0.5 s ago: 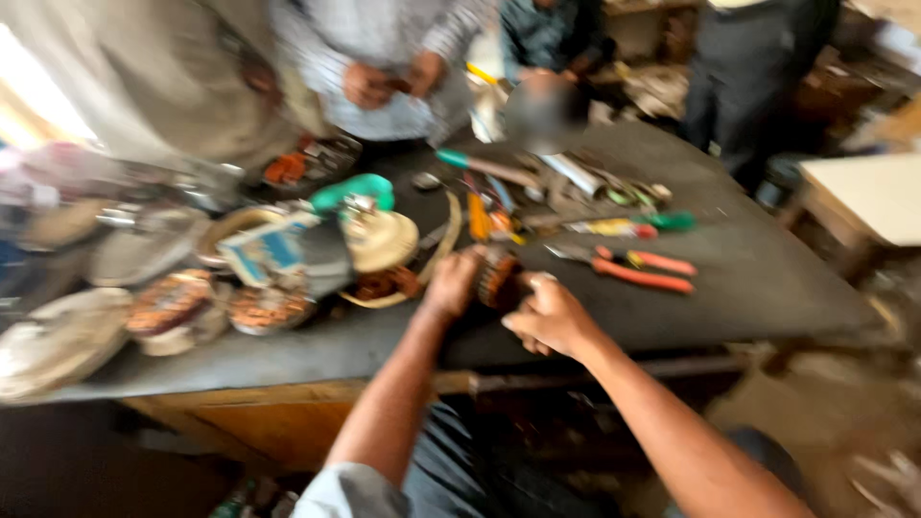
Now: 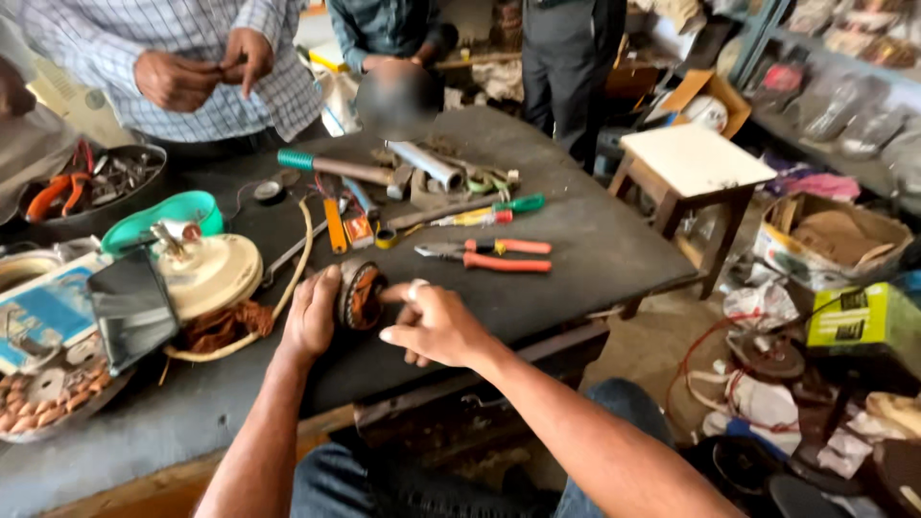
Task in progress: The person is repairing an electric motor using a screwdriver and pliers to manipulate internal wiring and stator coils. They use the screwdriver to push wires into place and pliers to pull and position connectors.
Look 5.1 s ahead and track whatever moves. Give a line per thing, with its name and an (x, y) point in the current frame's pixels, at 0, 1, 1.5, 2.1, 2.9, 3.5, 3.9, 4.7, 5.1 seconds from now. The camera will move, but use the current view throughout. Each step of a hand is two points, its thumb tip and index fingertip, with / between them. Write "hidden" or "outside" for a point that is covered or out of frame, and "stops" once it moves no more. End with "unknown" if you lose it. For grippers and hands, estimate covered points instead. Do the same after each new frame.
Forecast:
small motor stator with copper coils: (360, 295) (344, 306) (340, 305) (335, 301) (340, 298) (342, 290) (339, 298) (359, 298) (364, 302)
green-handled screwdriver with yellow shaft: (479, 211) (470, 220) (380, 326) (359, 311) (352, 300) (363, 324) (358, 335) (469, 350) (416, 389)
left hand: (334, 269)/(350, 276) (352, 277)/(357, 275) (357, 268)/(359, 269) (344, 258)/(353, 260) (358, 262)/(360, 259) (345, 240)/(355, 251) (352, 254)/(355, 261) (366, 254)/(361, 255) (372, 236)/(325, 264)
right hand: (396, 326)/(392, 289) (528, 227)/(517, 200) (445, 342)/(442, 317) (416, 333)/(417, 314) (412, 316)/(408, 300) (414, 339)/(416, 329) (410, 347)/(407, 326) (509, 359)/(505, 335) (467, 393)/(467, 365)

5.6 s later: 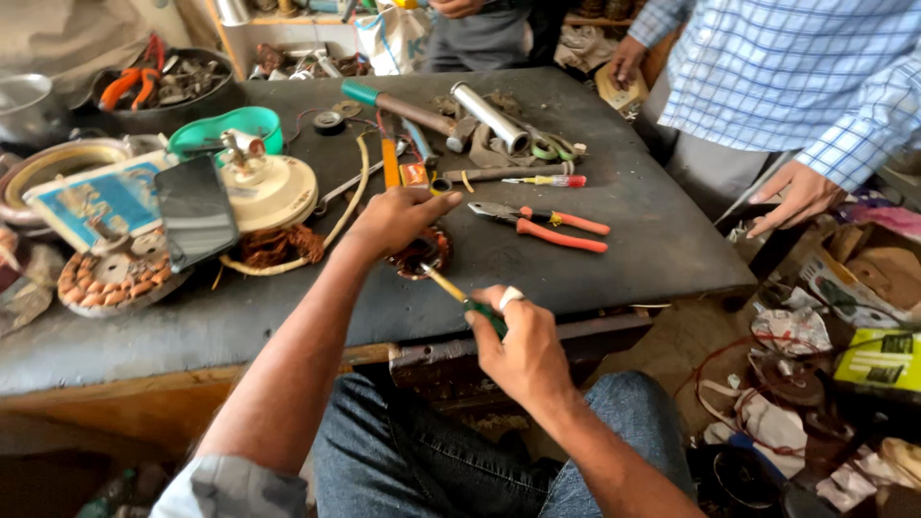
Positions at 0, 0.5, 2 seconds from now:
green-handled screwdriver with yellow shaft: (462, 296) (452, 289) (514, 239)
left hand: (451, 199)/(431, 216) (435, 206)/(425, 223) (427, 273)/(411, 220)
right hand: (474, 316)/(479, 300) (455, 302)/(463, 291) (552, 233)/(554, 220)

